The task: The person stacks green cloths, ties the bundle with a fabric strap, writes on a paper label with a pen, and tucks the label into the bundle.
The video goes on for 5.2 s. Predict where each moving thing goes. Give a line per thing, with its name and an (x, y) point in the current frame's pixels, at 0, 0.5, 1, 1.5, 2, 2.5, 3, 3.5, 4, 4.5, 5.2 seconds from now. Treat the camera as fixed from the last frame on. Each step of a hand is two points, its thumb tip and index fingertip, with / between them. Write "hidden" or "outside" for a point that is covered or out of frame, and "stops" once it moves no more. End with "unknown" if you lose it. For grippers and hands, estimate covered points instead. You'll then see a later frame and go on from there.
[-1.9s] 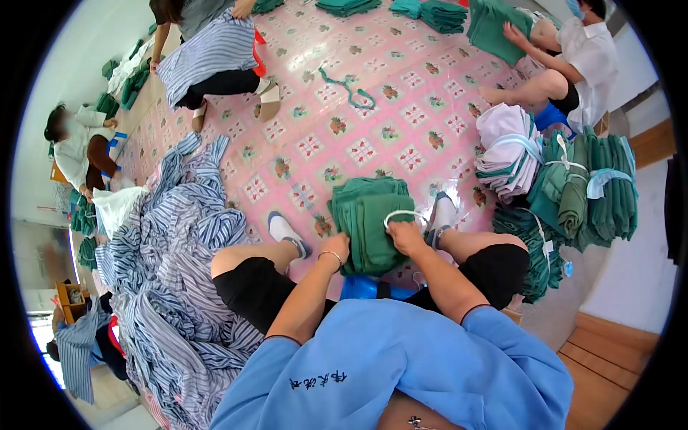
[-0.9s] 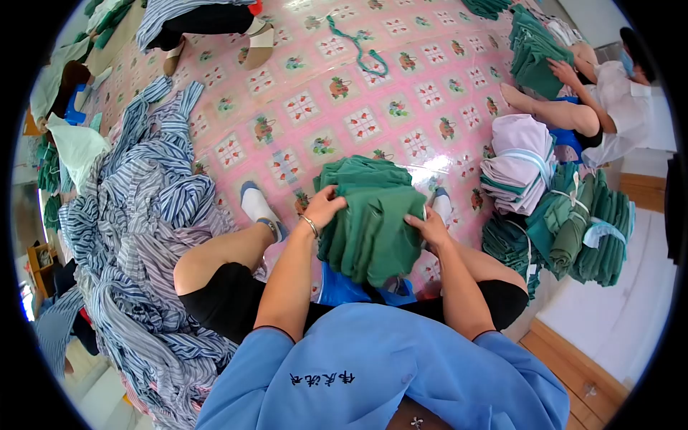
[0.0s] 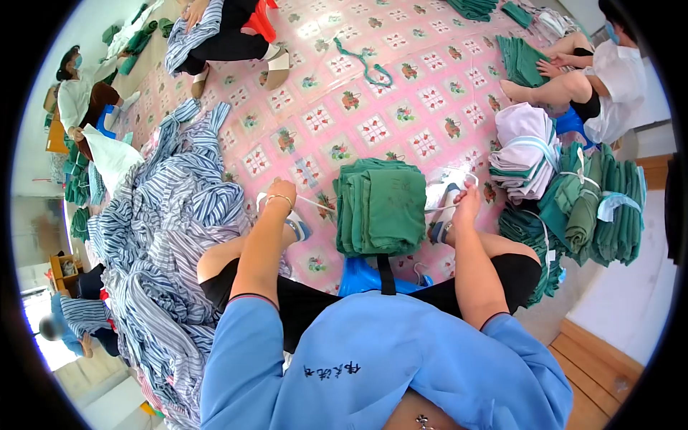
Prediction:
stack of folded green cloths: (381, 209) (381, 209) (381, 209) (381, 209) (382, 207) (382, 221) (347, 307) (387, 314) (387, 280) (403, 316) (375, 283)
white fabric strap: (435, 210) (413, 178) (395, 204) (386, 215) (374, 202) (362, 213) (328, 392) (351, 363) (368, 358) (173, 413) (262, 347)
left hand: (289, 194)/(285, 192) (332, 194)/(325, 190) (396, 192)/(392, 192) (374, 215)/(371, 209) (331, 190)/(331, 184) (336, 181)/(335, 179) outside outside (291, 334)/(305, 344) (335, 365)/(334, 335) (296, 344)/(312, 315)
right hand: (474, 185)/(465, 183) (411, 196)/(405, 193) (376, 211)/(374, 212) (376, 213)/(375, 209) (410, 207)/(409, 207) (405, 192)/(407, 204) unknown

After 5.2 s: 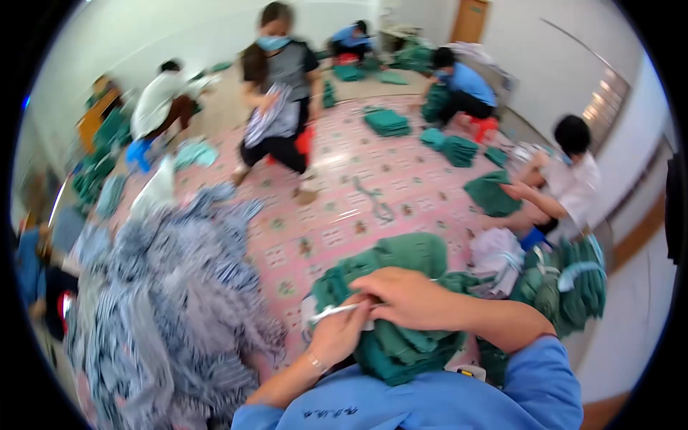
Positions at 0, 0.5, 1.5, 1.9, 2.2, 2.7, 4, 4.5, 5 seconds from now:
stack of folded green cloths: (396, 312) (414, 309) (399, 316) (394, 323) (395, 320) (402, 307) (398, 300) (402, 299) (405, 298)
white fabric strap: (339, 311) (331, 314) (417, 326) (398, 310) (413, 248) (434, 278) (421, 316) (411, 308) (408, 309)
left hand: (366, 305)/(368, 302) (333, 325)/(343, 327) (350, 348)/(364, 348) (351, 333)/(370, 287) (387, 256)/(392, 214) (401, 308)/(390, 284) (403, 307)/(399, 301) (396, 298)/(405, 285) (371, 307)/(385, 295)
right hand: (374, 313)/(358, 286) (390, 307)/(391, 313) (454, 300)/(454, 313) (400, 293)/(403, 297) (393, 321)/(393, 310) (396, 301)/(399, 305) (416, 302)/(409, 293) (413, 300)/(419, 294) (443, 302)/(434, 295)

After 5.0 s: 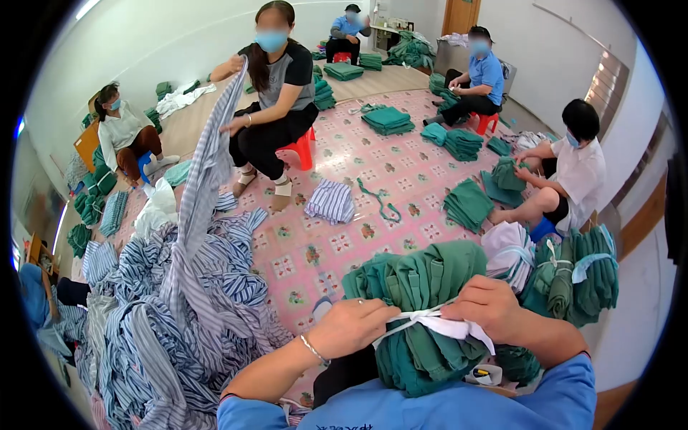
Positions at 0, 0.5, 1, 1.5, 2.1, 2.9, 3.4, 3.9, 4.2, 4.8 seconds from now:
stack of folded green cloths: (417, 314) (421, 314) (418, 310) (418, 317) (425, 321) (456, 281) (421, 299) stops
white fabric strap: (421, 317) (424, 323) (426, 330) (413, 338) (412, 290) stops
left hand: (381, 325)/(396, 313) (410, 324)/(404, 319) (399, 335)/(399, 336) (401, 339)/(396, 339) (372, 350)/(357, 316) (413, 273)/(415, 257) (407, 316)/(402, 298) (405, 331)/(415, 311) stops
right hand: (459, 318)/(449, 311) (470, 286)/(456, 300) (477, 291)/(476, 317) (474, 294)/(472, 319) (510, 292)/(499, 287) (516, 305)/(509, 293) (479, 333)/(475, 327) (505, 411)/(506, 410) outside (490, 383)/(492, 381)

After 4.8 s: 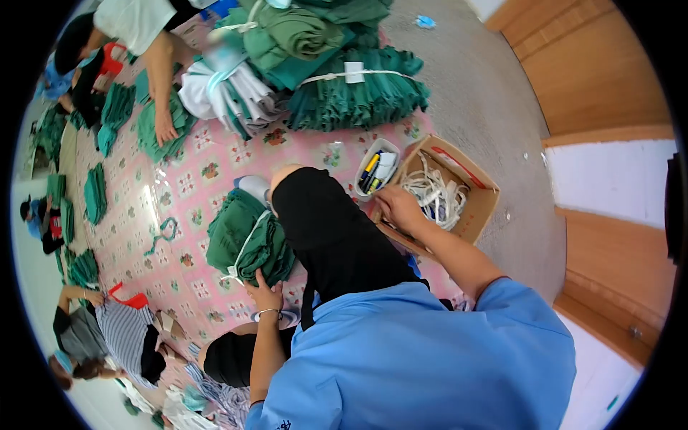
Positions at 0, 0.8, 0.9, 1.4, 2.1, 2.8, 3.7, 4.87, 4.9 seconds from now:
stack of folded green cloths: (249, 239) (227, 248) stops
yellow and blue pen: (371, 168) hidden hidden hidden hidden hidden (389, 123) (278, 338) (278, 337)
left hand: (279, 284)/(256, 268) (296, 303)/(285, 295) (296, 304)/(285, 296) (296, 301)/(285, 289) (298, 299)/(286, 288) (300, 299)/(288, 288) (266, 298)/(249, 290) (249, 318)/(251, 297) (250, 317)/(251, 297)
right hand: (378, 203)/(377, 196) (374, 171)/(368, 170) (374, 173)/(369, 172) (376, 171)/(374, 167) (377, 172)/(376, 156) (375, 170)/(374, 161) (388, 126)/(394, 120) (286, 325)/(276, 327) (287, 325)/(277, 327)

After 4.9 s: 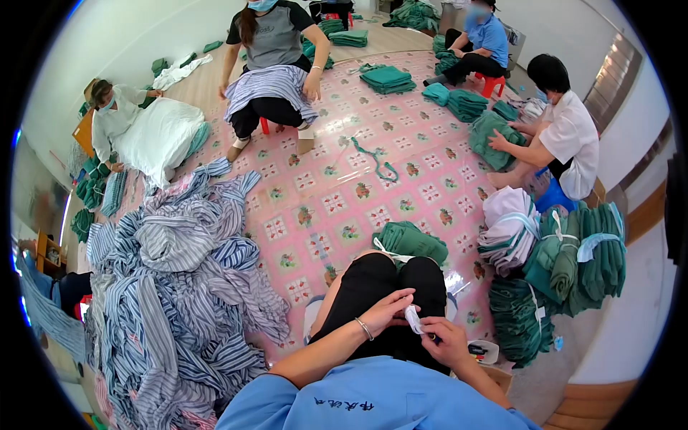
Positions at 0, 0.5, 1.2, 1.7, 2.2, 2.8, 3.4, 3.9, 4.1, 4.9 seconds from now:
yellow and blue pen: (432, 335) (429, 336) (428, 335) (427, 334) (427, 334) (458, 323) (462, 314) (476, 317) (463, 324) (448, 330)
left hand: (409, 296)/(415, 292) (408, 297)/(415, 293) (407, 298)/(414, 293) (406, 297)/(414, 294) (406, 297)/(414, 294) (415, 294)/(420, 281) (408, 299)/(408, 294) (413, 314)/(414, 305) (414, 315)/(415, 310) (411, 312)/(412, 318)
right hand: (423, 337)/(426, 329) (420, 336)/(421, 329) (419, 337)/(420, 330) (419, 335)/(420, 328) (419, 335)/(420, 328) (452, 311)/(449, 307) (469, 309)/(470, 305) (477, 310)/(472, 293) (442, 320)/(437, 309) (425, 316)/(433, 322)

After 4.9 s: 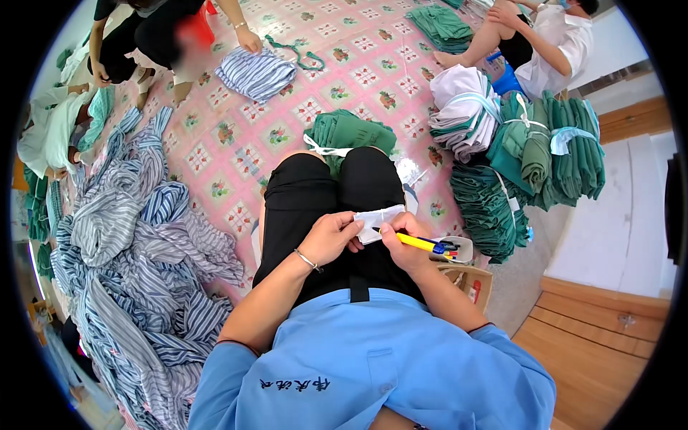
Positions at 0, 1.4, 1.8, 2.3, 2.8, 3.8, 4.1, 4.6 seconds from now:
yellow and blue pen: (415, 242) (410, 237) (408, 239) (414, 239) (414, 240) (425, 232) (429, 230) (435, 231)
right hand: (380, 226)/(393, 233) (378, 222)/(389, 231) (378, 223)/(390, 233) (385, 220)/(395, 230) (386, 222)/(396, 232) (397, 212)/(404, 224) (401, 212)/(406, 225) (408, 212)/(412, 226)

